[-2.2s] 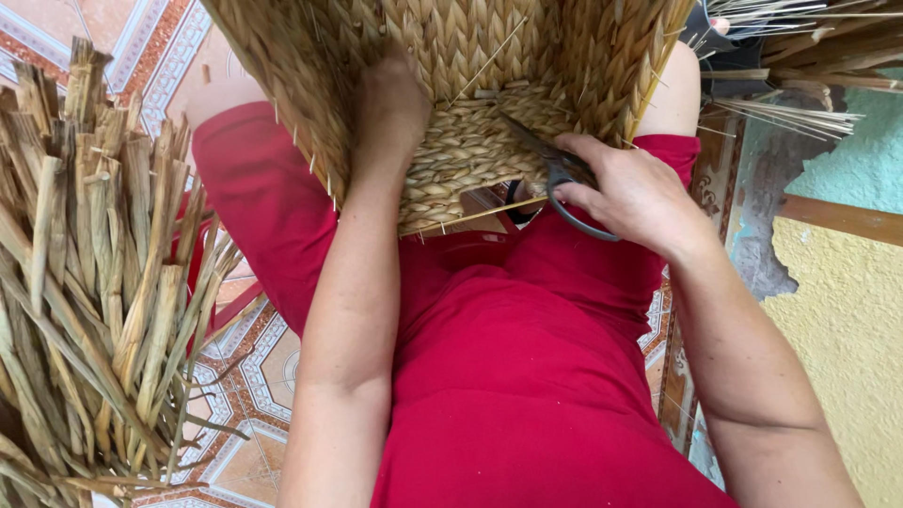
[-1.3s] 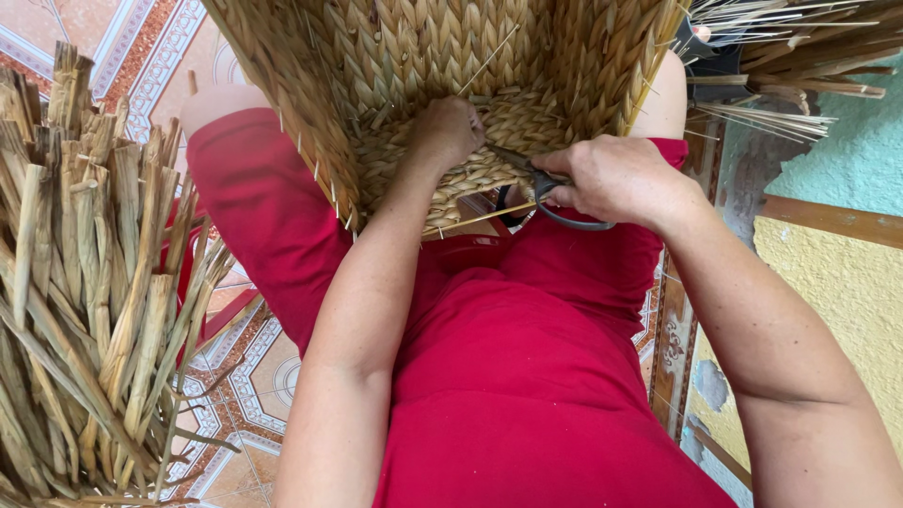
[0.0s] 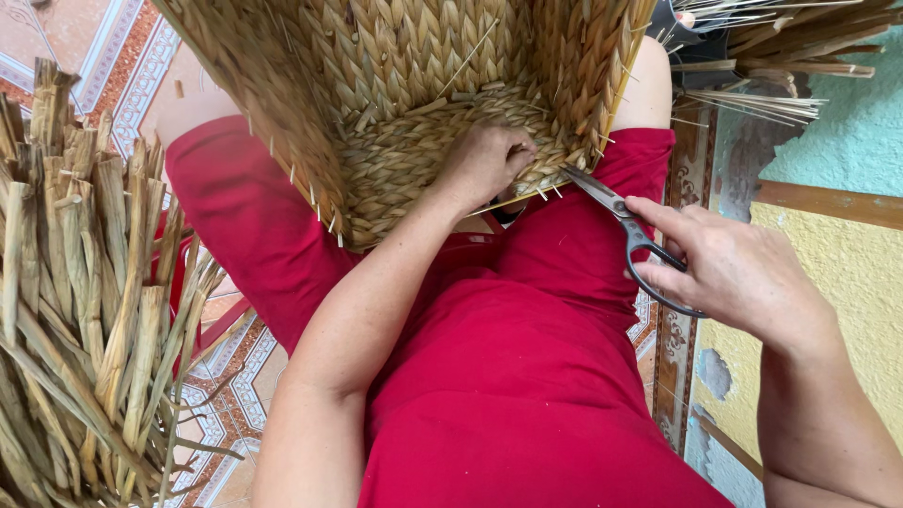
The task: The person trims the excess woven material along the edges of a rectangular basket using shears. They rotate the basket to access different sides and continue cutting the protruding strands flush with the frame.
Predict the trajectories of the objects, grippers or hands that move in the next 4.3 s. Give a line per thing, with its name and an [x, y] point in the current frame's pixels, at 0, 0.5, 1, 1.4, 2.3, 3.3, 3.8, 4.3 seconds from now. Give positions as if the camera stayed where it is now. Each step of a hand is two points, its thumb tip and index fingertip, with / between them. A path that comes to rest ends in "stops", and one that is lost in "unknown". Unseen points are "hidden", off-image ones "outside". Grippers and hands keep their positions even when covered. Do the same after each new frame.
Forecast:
rectangular woven basket: [423, 85] [430, 82] [430, 82] [436, 83] [434, 77] [409, 80] [413, 72] [419, 62]
black-handled metal shears: [631, 226] [656, 203] [624, 177] [615, 177] [611, 171] [420, 174] [398, 170] [592, 123]
left hand: [534, 160]/[532, 153] [564, 147]/[556, 141] [563, 153]/[559, 141] [570, 152]/[564, 142] [566, 141]/[561, 133] [342, 120]/[342, 115] [347, 115]/[347, 108] [234, 94]/[222, 75]
right hand: [639, 270]/[638, 202] [658, 257]/[650, 180] [637, 199]/[619, 156] [628, 202]/[618, 158] [626, 197]/[609, 151] [430, 201]/[420, 151] [406, 190]/[392, 152] [581, 151]/[596, 97]

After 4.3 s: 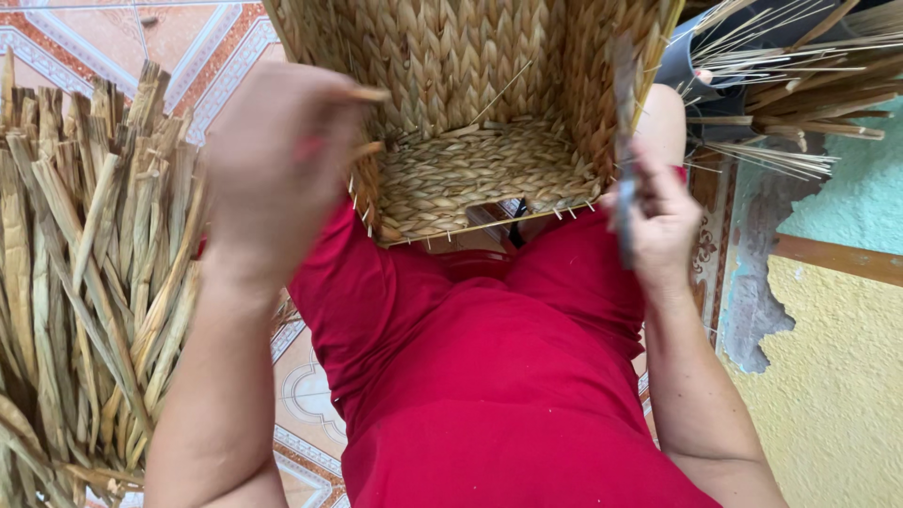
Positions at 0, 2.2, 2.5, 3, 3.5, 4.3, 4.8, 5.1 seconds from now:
rectangular woven basket: [473, 99] hidden [413, 122] [416, 126] [419, 130] [413, 140] stops
black-handled metal shears: [625, 162] [634, 243] [643, 240] [609, 239] [677, 220] [627, 209] [624, 209] [643, 221]
right hand: [614, 186]/[630, 139] [625, 273]/[636, 219] [642, 284]/[639, 223] [609, 266]/[603, 214] [665, 271]/[679, 199] [631, 250]/[642, 194] [628, 233]/[632, 190] [649, 269]/[651, 202]

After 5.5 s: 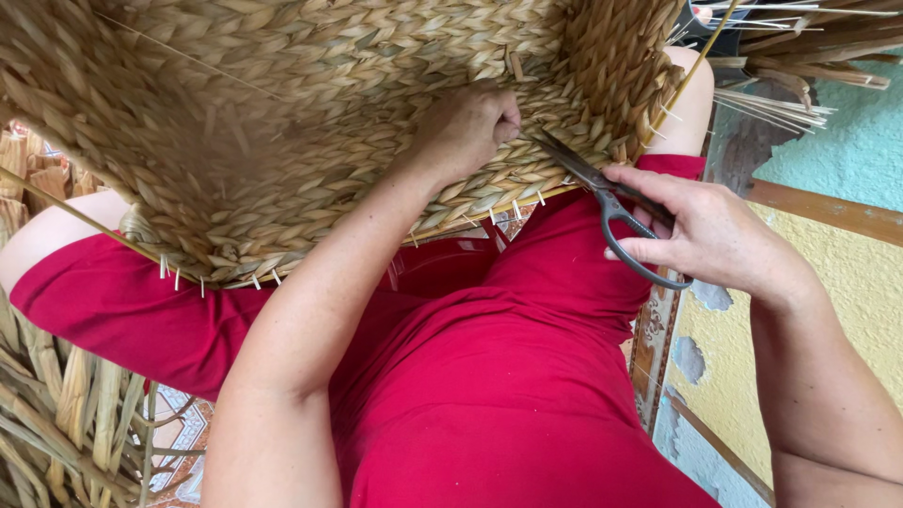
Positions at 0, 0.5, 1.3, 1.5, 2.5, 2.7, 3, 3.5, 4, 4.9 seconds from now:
rectangular woven basket: [346, 99] [354, 97] [367, 96] [369, 95] [366, 98] [361, 95] [367, 91] [371, 94] [366, 95] [363, 100]
black-handled metal shears: [607, 195] [597, 190] [533, 201] [524, 206] [517, 136] [516, 136] [529, 135] [487, 137] [467, 150] [517, 121]
left hand: [520, 129]/[511, 128] [496, 87]/[500, 90] [471, 165]/[461, 160] [451, 112]/[449, 118] [455, 89]/[451, 86] [427, 79]/[436, 81] [432, 109]/[432, 106] [415, 97]/[410, 97] [382, 53]/[389, 58] [431, 102]/[429, 99]
right hand: [615, 250]/[611, 174] [610, 226]/[599, 167] [540, 259]/[532, 178] [535, 236]/[516, 179] [520, 181]/[523, 113] [519, 167]/[508, 114] [527, 186]/[532, 114] [490, 190]/[486, 116] [485, 183]/[468, 128] [520, 154]/[520, 96]

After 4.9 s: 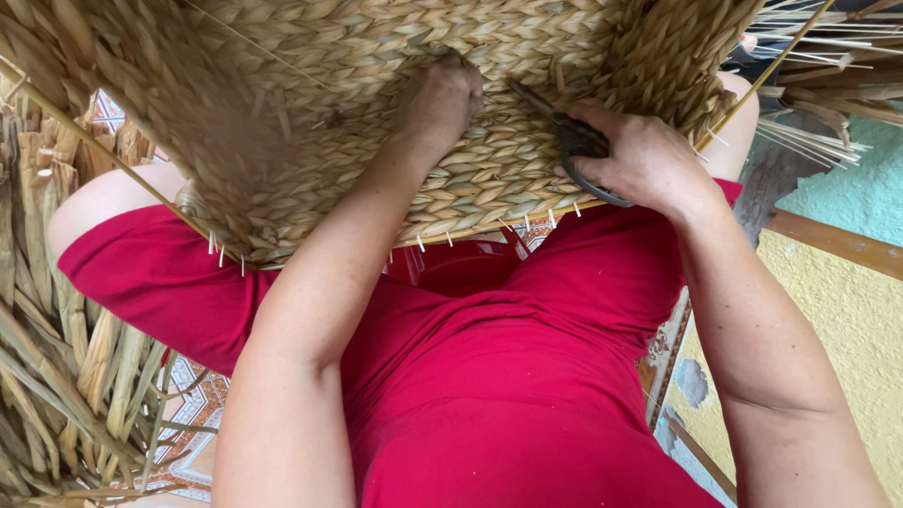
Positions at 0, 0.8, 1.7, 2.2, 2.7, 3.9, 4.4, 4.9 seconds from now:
rectangular woven basket: [409, 92] [416, 93] [415, 92] [416, 87] [422, 88] [441, 85] stops
black-handled metal shears: [567, 133] [513, 147] [506, 149] [536, 130] [504, 145] [441, 149] [420, 161] [405, 162]
left hand: [477, 102]/[474, 98] [465, 93]/[446, 84] [464, 89]/[448, 87] [373, 57]/[379, 55] [422, 115]/[422, 113] [328, 112]/[331, 109] [329, 113]/[329, 108] [324, 125]/[326, 118]
right hand: [567, 166]/[573, 108] [521, 180]/[512, 128] [507, 182]/[506, 128] [528, 170]/[536, 112] [513, 174]/[503, 122] [458, 182]/[439, 129] [434, 187]/[404, 149] [415, 190]/[397, 153]

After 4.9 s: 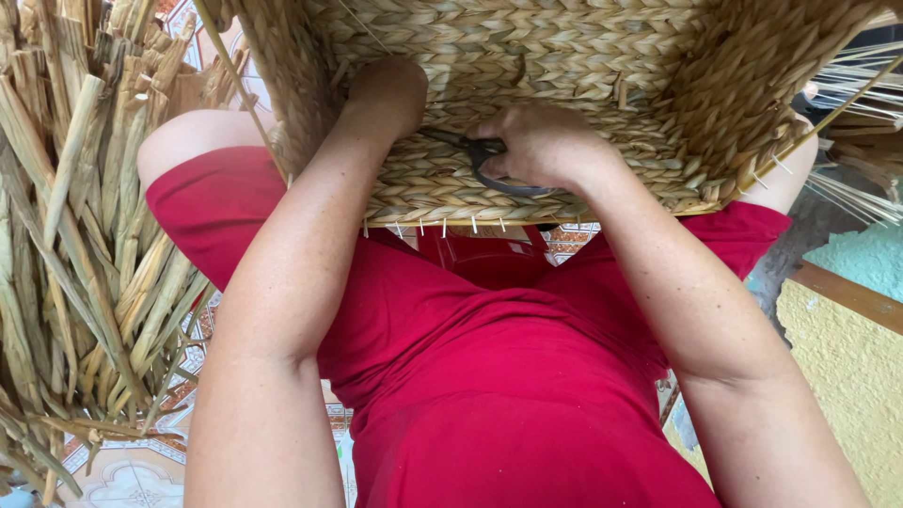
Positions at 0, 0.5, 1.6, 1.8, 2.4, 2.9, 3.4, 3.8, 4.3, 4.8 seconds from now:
black-handled metal shears: [480, 150] [504, 174] [449, 161] [427, 161] [412, 161] [516, 144] [474, 140] [459, 132] [427, 124] [461, 123]
left hand: [401, 102]/[403, 95] [373, 160]/[373, 146] [360, 99]/[356, 86] [357, 100]/[352, 87] [360, 91]/[360, 86] [386, 79]/[385, 70] [371, 83]/[370, 68] [376, 80]/[371, 67] [369, 78]/[361, 65] [365, 105]/[359, 88]
right hand: [485, 178]/[472, 140] [504, 220]/[494, 161] [448, 211]/[444, 149] [424, 212]/[419, 145] [416, 193]/[397, 147] [503, 182]/[511, 123] [470, 183]/[473, 128] [449, 175]/[456, 117] [415, 158]/[414, 110] [454, 181]/[459, 118]

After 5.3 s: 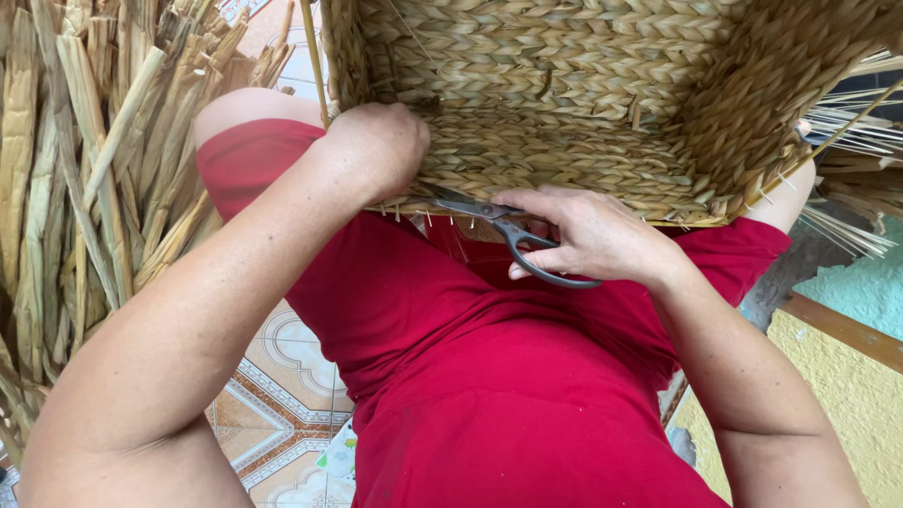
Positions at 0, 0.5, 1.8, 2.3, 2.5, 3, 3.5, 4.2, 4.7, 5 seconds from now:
rectangular woven basket: [553, 87] [557, 91] [549, 87] [523, 81] [522, 76] [544, 83] [537, 78] [533, 81] [513, 68] [513, 69]
black-handled metal shears: [505, 226] [526, 250] [544, 231] [752, 271] [728, 271] [727, 280] [761, 296] [742, 287] [635, 167] [628, 163]
left hand: [401, 165]/[401, 144] [417, 149]/[407, 131] [459, 171]/[458, 167] [471, 174]/[470, 168] [469, 186]/[462, 186] [617, 202]/[620, 192] [645, 204]/[640, 193] [562, 213]/[586, 198] [541, 112]/[535, 109] [535, 106]/[530, 104]
right hand: [513, 275]/[498, 196] [535, 287]/[519, 223] [547, 260]/[539, 203] [723, 299]/[759, 245] [711, 305]/[742, 250] [712, 315]/[739, 261] [734, 329]/[772, 274] [734, 330]/[747, 261] [637, 195]/[640, 147] [629, 196]/[634, 143]

